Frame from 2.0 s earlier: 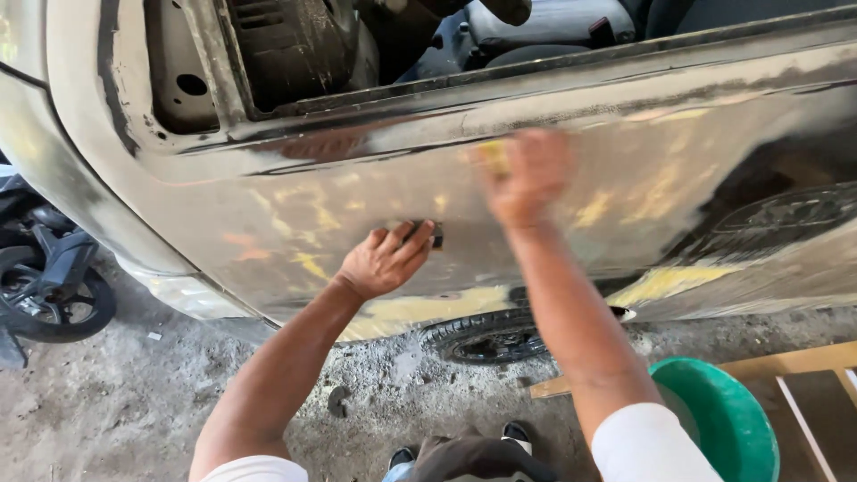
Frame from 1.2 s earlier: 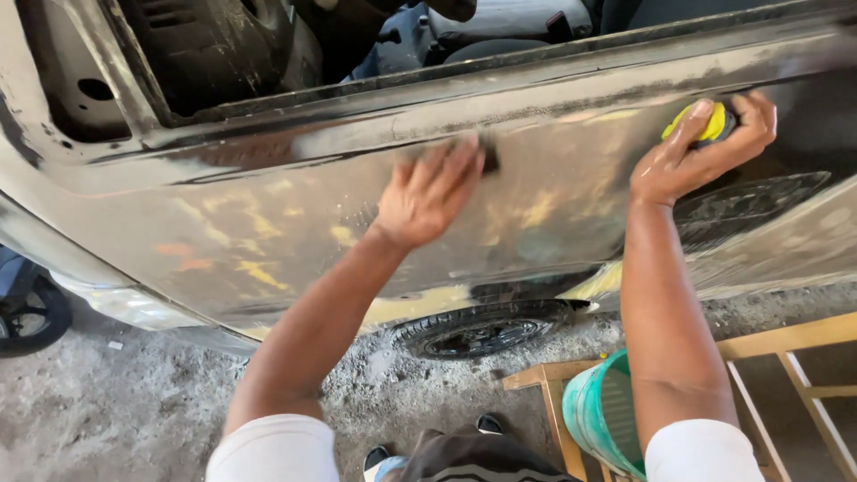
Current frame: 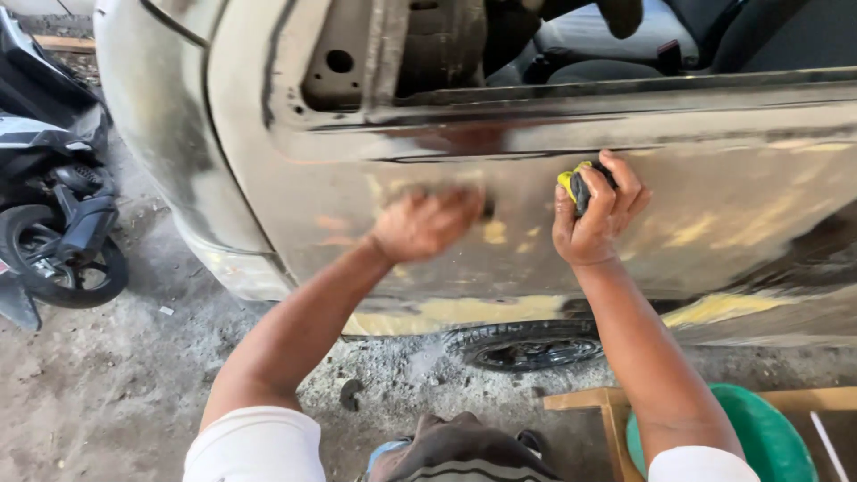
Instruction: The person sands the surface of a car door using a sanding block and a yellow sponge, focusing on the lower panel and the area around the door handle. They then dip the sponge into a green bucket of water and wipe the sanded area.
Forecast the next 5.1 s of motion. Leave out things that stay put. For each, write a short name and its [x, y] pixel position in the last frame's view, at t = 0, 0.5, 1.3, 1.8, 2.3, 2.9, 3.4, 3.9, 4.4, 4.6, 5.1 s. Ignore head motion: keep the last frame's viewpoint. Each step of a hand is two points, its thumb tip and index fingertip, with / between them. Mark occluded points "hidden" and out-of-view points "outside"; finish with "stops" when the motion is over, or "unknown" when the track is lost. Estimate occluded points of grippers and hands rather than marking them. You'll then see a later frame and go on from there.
black sandpaper-wrapped sanding block: [474, 205] [428, 160] [376, 251] [344, 243] [315, 229] [258, 97] [258, 94] [294, 217] [286, 224] [284, 224] [292, 228]
yellow sponge cloth: [578, 185] [580, 178] [573, 179] [574, 178] [583, 179] [526, 181] [515, 181] [418, 153] [298, 117] hidden hidden
left hand: [454, 231]/[475, 215] [407, 192]/[424, 179] [365, 244]/[387, 245] [337, 254]/[347, 243] [300, 233]/[313, 225] [288, 140]/[263, 113] [290, 135]/[261, 109] [309, 226]/[286, 213] [308, 235]/[271, 216] [306, 236]/[265, 214] [312, 241]/[278, 221]
right hand: [563, 183]/[585, 167] [567, 175]/[595, 158] [562, 176]/[592, 158] [563, 175]/[592, 158] [573, 173]/[601, 158] [518, 175]/[547, 159] [504, 177]/[530, 160] unknown

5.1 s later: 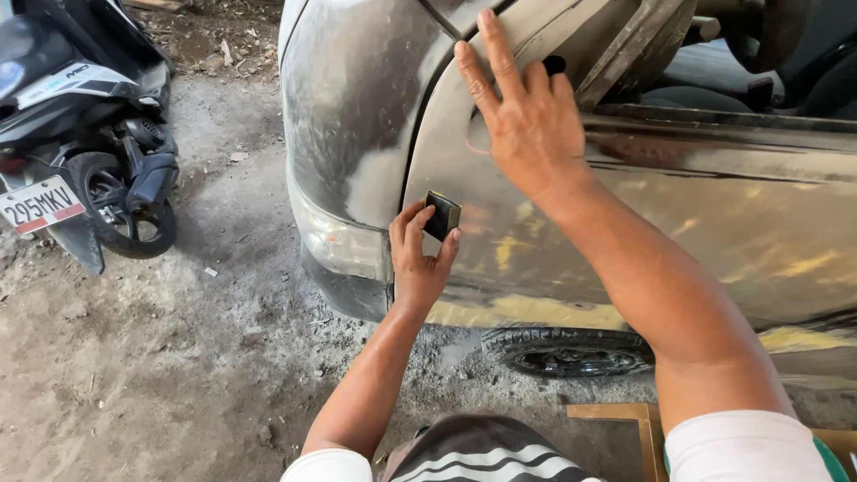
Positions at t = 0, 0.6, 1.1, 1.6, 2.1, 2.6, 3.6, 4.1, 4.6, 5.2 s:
black sandpaper-wrapped sanding block: [441, 217] [439, 220] [436, 217] [450, 99] [440, 119] [452, 102] [436, 112] [429, 131] [437, 102] [435, 111]
left hand: [455, 231]/[431, 208] [454, 235]/[430, 212] [449, 230]/[426, 207] [462, 119]/[444, 84] [455, 129]/[434, 96] [459, 121]/[436, 89] [459, 123]/[434, 89] [445, 139]/[424, 107] [451, 122]/[427, 91] [453, 122]/[430, 90]
right hand: [516, 92]/[464, 45] [476, 146]/[430, 104] [494, 109]/[440, 73] [511, 105]/[469, 45] [506, 109]/[469, 46] [505, 110]/[469, 46] [498, 120]/[467, 53] stops

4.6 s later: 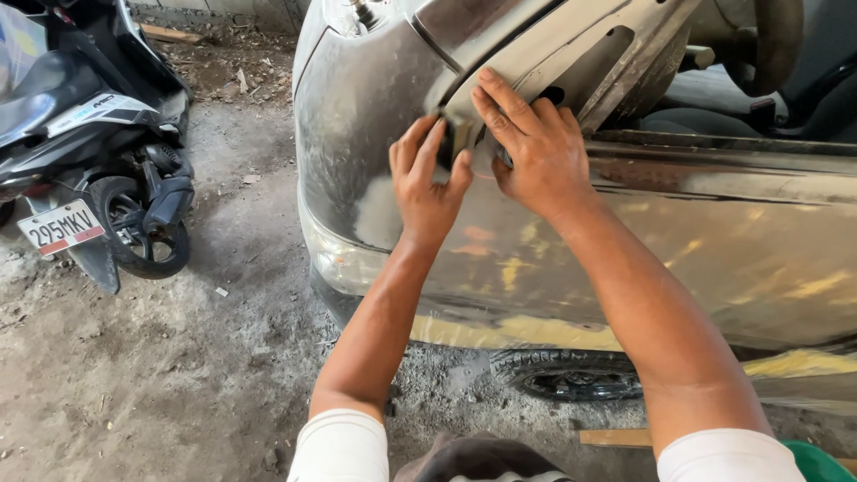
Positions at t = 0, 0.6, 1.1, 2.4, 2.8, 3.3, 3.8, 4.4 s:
black sandpaper-wrapped sanding block: [449, 138] [446, 146] [430, 184] [416, 215] [417, 212] [419, 211] [520, 74] [568, 22]
yellow sponge cloth: hidden hidden [502, 162] hidden hidden hidden hidden [610, 151]
left hand: [461, 156]/[439, 128] [463, 157]/[441, 127] [444, 190]/[424, 165] [429, 229]/[414, 204] [429, 229]/[412, 202] [431, 227]/[415, 201] [523, 105]/[523, 69] [582, 54]/[597, 8]
right hand: [505, 153]/[473, 93] [506, 156]/[473, 96] [496, 157]/[469, 93] [599, 68]/[562, 5] [571, 92]/[592, 4] [571, 96]/[524, 41] [577, 134]/[580, 81] [598, 140]/[599, 118]

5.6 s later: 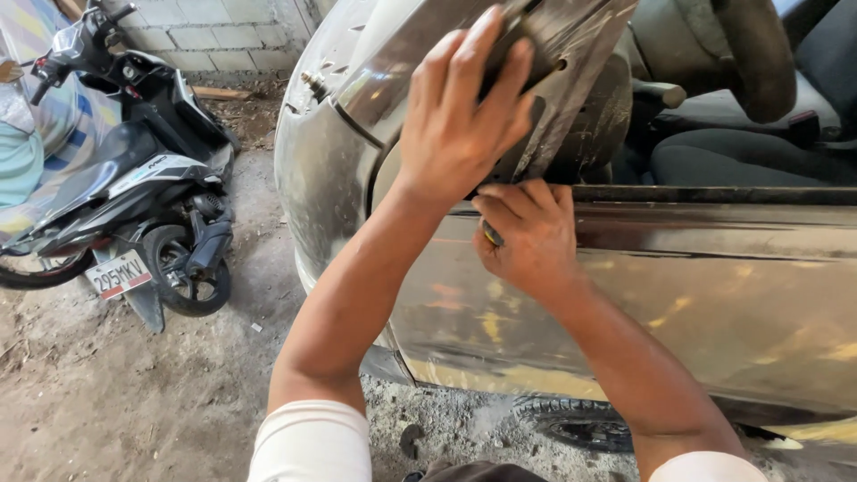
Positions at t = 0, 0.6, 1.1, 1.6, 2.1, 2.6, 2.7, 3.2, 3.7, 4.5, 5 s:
black sandpaper-wrapped sanding block: [512, 51] [476, 100] [461, 112] [442, 132] [426, 150] [426, 139] [394, 193] [408, 179] [432, 136] [387, 172] [415, 150]
yellow sponge cloth: [491, 232] [492, 236] [492, 236] [488, 237] [485, 238] [485, 242] [489, 240] [485, 237] [482, 234] [471, 229] [453, 226]
left hand: [513, 101]/[509, 55] [490, 128]/[489, 88] [477, 139]/[469, 101] [461, 147]/[457, 112] [444, 162]/[439, 129] [442, 166]/[434, 132] [414, 203]/[400, 179] [426, 189]/[414, 162] [450, 157]/[442, 124] [407, 197]/[386, 162] [429, 169]/[414, 135]
right hand: [487, 223]/[480, 204] [485, 230]/[480, 211] [483, 232]/[479, 213] [483, 230]/[479, 213] [480, 230]/[476, 213] [478, 231]/[475, 217] [478, 229]/[475, 216] [480, 230]/[475, 214] [476, 231]/[471, 211] [454, 214]/[453, 203] [446, 211]/[447, 200]

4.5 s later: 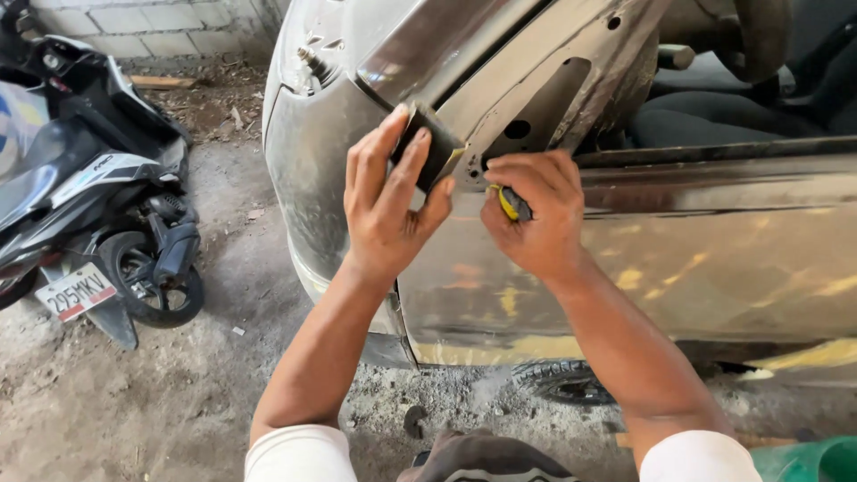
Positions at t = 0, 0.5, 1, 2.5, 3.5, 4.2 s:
black sandpaper-wrapped sanding block: [428, 147] [456, 121] [487, 77] outside [378, 186] [364, 191]
yellow sponge cloth: [513, 204] [490, 202] [490, 198] [489, 195] hidden hidden
left hand: [450, 174]/[430, 136] [470, 141]/[456, 104] [496, 113]/[484, 68] [547, 46]/outside [397, 204]/[373, 171] [383, 210]/[356, 177]
right hand: [492, 189]/[494, 177] [480, 187]/[482, 175] [476, 182]/[485, 174] [482, 183]/[481, 163] [546, 119]/[513, 52] [521, 126]/[486, 48]

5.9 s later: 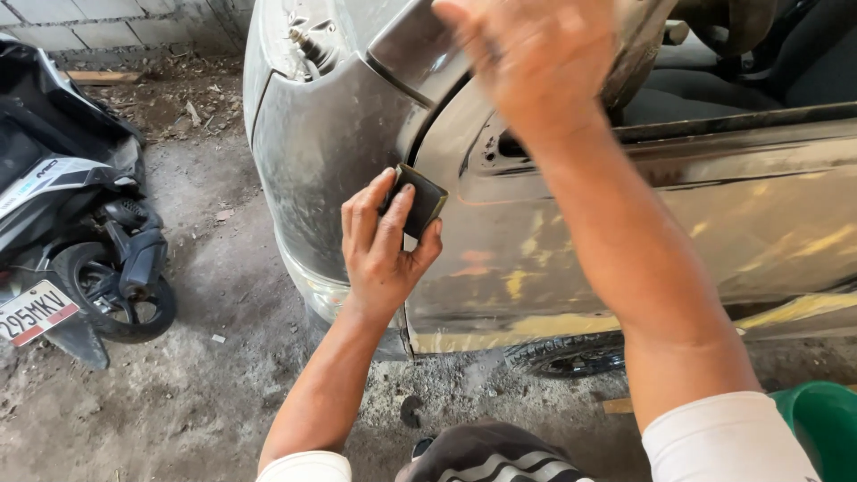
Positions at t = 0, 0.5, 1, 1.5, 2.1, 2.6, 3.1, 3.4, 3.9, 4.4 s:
black sandpaper-wrapped sanding block: [416, 202] [458, 256] [569, 240] outside outside [826, 385] [817, 389] [811, 391] [803, 395] [777, 400]
yellow sponge cloth: hidden [442, 169] [589, 253] outside outside [843, 408] [688, 418] [704, 417] [733, 415] [771, 413]
left hand: [432, 218]/[409, 188] [468, 268]/[456, 239] [571, 261]/[563, 226] outside outside [846, 382]/[830, 387] [754, 395]/[743, 384] [780, 400]/[765, 383] [800, 401]/[806, 387] [765, 395]/[763, 390]
right hand: [455, 15]/[481, 7] [420, 202]/[443, 199] [645, 204]/[610, 219] outside outside [853, 406]/outside [705, 418]/[701, 424] [768, 423]/[770, 431] [802, 397]/[796, 393] [796, 396]/[797, 406]

